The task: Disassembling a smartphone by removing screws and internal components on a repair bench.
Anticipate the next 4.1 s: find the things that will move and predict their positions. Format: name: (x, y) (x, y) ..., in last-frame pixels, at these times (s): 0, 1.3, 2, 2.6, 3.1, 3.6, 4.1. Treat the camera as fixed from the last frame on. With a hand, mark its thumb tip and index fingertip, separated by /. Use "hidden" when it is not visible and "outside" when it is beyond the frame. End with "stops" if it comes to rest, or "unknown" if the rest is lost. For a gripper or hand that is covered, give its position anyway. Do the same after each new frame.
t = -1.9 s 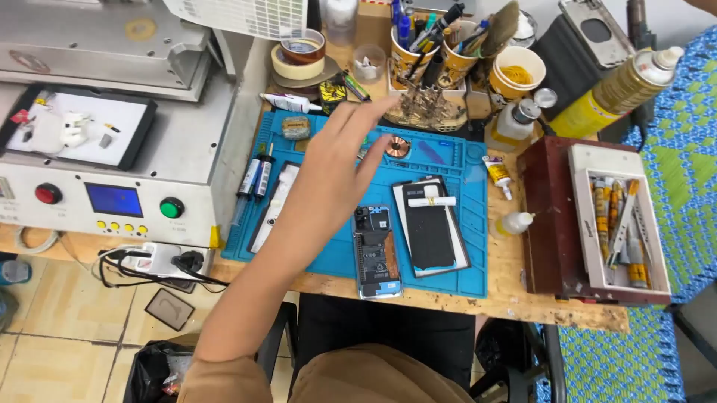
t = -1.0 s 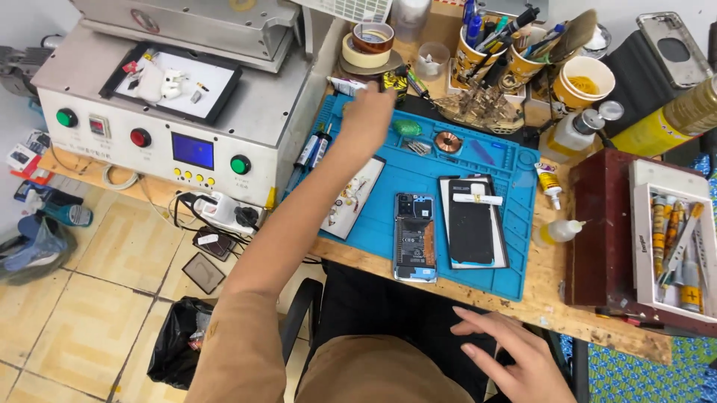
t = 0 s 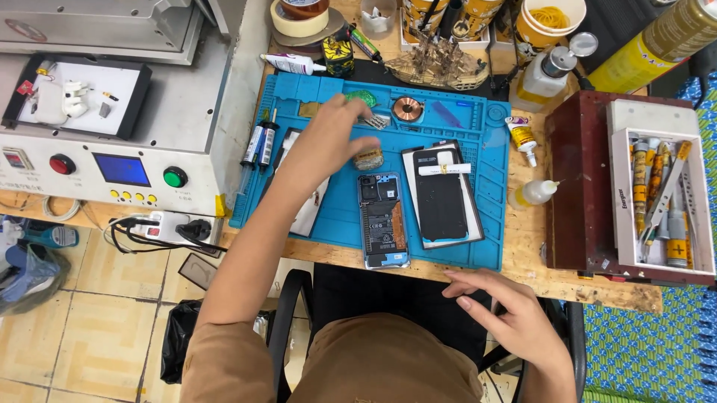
green wrapped block: (361, 100) (399, 137) stops
yellow precision screwdriver: hidden hidden hidden (670, 184) (692, 257) (452, 169) (471, 123)
opened smartphone: (383, 221) (383, 221) (383, 221) (387, 212) (383, 201) stops
left hand: (375, 146)/(369, 118) (399, 132)/(404, 118) (392, 275)/(381, 229) (393, 259)/(370, 226) (388, 246)/(362, 213) (385, 249)/(377, 218) (395, 235)/(387, 213)
right hand: (461, 301)/(447, 275) (455, 291)/(440, 265) outside (645, 180)/(670, 162) (704, 250)/(668, 254) (460, 174)/(459, 167) (458, 120)/(437, 119)

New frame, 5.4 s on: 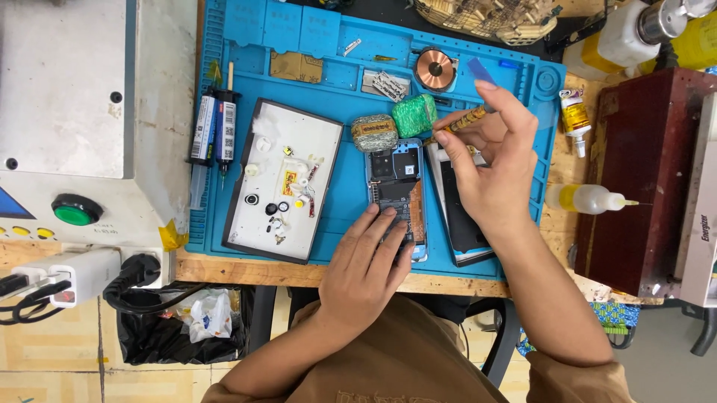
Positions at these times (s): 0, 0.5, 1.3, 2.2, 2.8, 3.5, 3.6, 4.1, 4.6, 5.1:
silver-brown wrapped block: (374, 133) (374, 133) (384, 127) (370, 119) (358, 112) hidden hidden hidden hidden hidden
yellow precision screwdriver: (463, 121) (457, 128) (460, 138) (461, 133) (459, 133) (464, 138) (465, 139) (469, 142) (461, 138) (473, 118)
left hand: (413, 243)/(403, 227) (407, 266)/(409, 240) (367, 152)/(387, 107) (387, 142)/(395, 125) (397, 144)/(414, 117) (463, 89)/(492, 65) (455, 82)/(476, 65) (454, 78)/(455, 40) (479, 103)/(481, 51) (417, 140)/(420, 127)
right hand: (442, 133)/(480, 91) (431, 139)/(469, 101) (435, 143)/(458, 112) (457, 131)/(472, 103) (454, 134)/(461, 109) (473, 147)/(463, 114) (476, 147)/(463, 116) (472, 142)/(470, 105) (446, 146)/(465, 101) (452, 135)/(496, 75)

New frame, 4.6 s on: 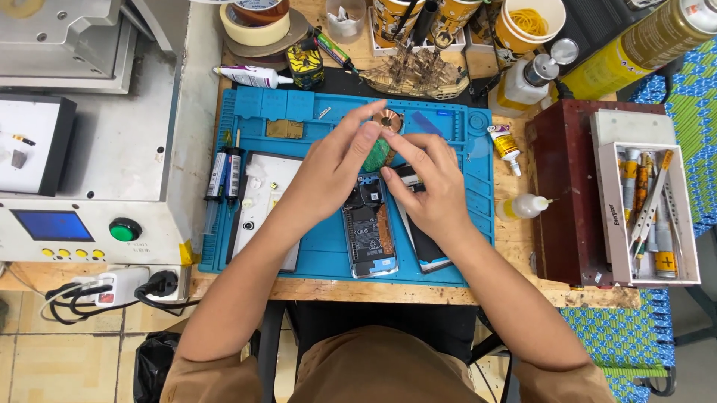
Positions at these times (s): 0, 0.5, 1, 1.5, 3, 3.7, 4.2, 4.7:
yellow precision screwdriver: (391, 157) (400, 144) (396, 147) (394, 149) (392, 155) (390, 152) (423, 140) (427, 122)
left hand: (372, 124)/(385, 99) (371, 167)/(371, 157) (359, 170)/(365, 161) (360, 170)/(370, 159) (354, 162)/(387, 108) (348, 147)/(374, 109) (391, 181)/(379, 180) (361, 143)/(372, 130)
right hand: (384, 165)/(385, 131) (390, 158)/(407, 113) (389, 160)/(398, 120) (389, 160)/(398, 120) (397, 156)/(388, 131) (380, 168)/(386, 128) (414, 146)/(448, 103) (411, 131)/(447, 86)

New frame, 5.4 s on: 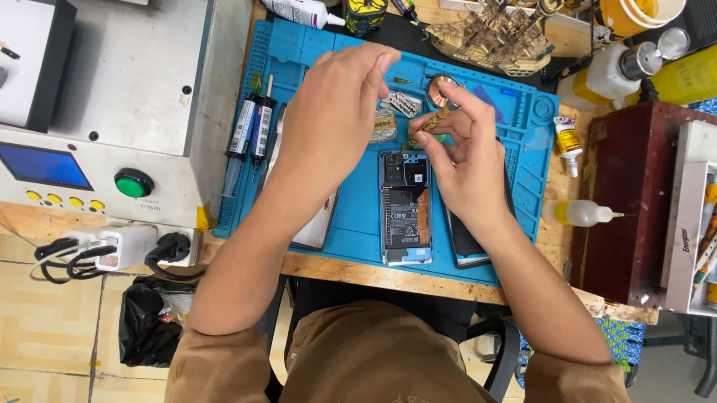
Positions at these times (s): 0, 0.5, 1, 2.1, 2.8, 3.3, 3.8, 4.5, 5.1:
yellow precision screwdriver: (431, 122) (427, 131) (428, 135) hidden (444, 147) (440, 141) (436, 140) (430, 124) (425, 125)
left hand: (385, 65)/(398, 61) (386, 66)/(398, 57) (394, 68)/(405, 60) (450, 158)/(476, 89) (435, 94)/(440, 54) (449, 59)/(455, 30) (455, 75)/(454, 55) (395, 106)/(392, 107) (372, 128)/(374, 129)
right hand: (421, 134)/(444, 88) (413, 142)/(433, 103) (409, 143)/(429, 110) (449, 144)/(441, 109) (453, 142)/(440, 109) (453, 138)/(443, 103) (450, 140)/(438, 106) (416, 141)/(440, 90) (417, 136)/(451, 80)

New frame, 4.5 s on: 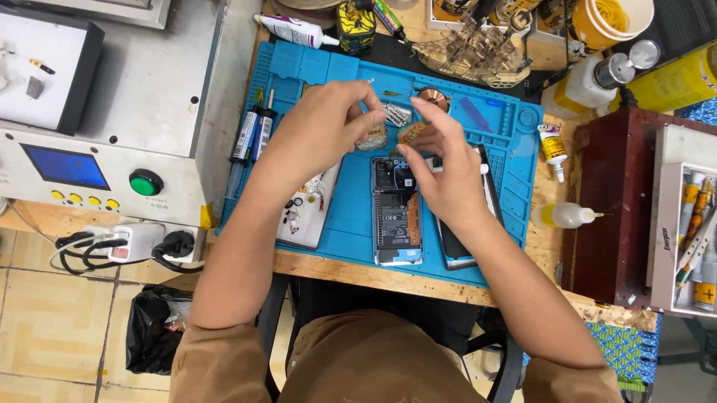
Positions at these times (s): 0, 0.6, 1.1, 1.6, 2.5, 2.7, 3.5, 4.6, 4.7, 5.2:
yellow precision screwdriver: (412, 132) (408, 132) (392, 142) (392, 139) (401, 142) hidden hidden (396, 144) (393, 143) (388, 137)
left hand: (381, 116)/(379, 117) (362, 137)/(364, 138) (365, 148)/(357, 142) (417, 231)/(413, 232) (392, 99)/(404, 120) (403, 136)/(423, 90) (409, 154)/(412, 153) (374, 130)/(417, 91) (368, 120)/(409, 85) (381, 131)/(412, 70)
right hand: (402, 148)/(419, 101) (402, 143)/(428, 92) (388, 154)/(396, 114) (390, 141)/(390, 111) (451, 151)/(412, 109) (447, 149)/(412, 104) (410, 162)/(400, 117) (411, 150)/(402, 113) (409, 151)/(400, 114) (402, 136)/(395, 108)

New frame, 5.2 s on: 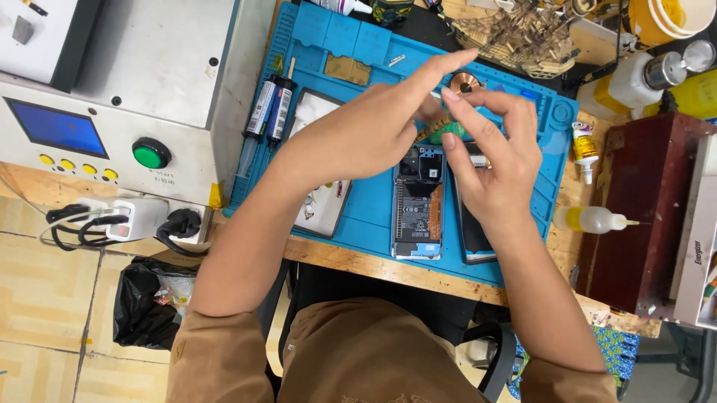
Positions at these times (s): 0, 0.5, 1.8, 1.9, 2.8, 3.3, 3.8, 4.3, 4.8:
yellow precision screwdriver: (434, 128) (428, 129) (410, 179) (454, 120) (440, 124) (419, 134) (428, 125) (427, 119) (456, 107)
left hand: (423, 119)/(469, 52) (410, 109)/(452, 42) (377, 52)/(393, 29) (377, 50)/(394, 22) (394, 58)/(406, 26) (402, 86)/(431, 55) (412, 113)/(456, 85) (394, 111)/(428, 78) (394, 151)/(402, 132)
right hand: (449, 128)/(448, 95) (440, 128)/(442, 101) (422, 179)/(405, 178) (459, 126)/(477, 115) (436, 132)/(466, 104) (414, 146)/(432, 119) (433, 140)/(439, 112) (422, 135)/(442, 101) (432, 130)/(492, 76)

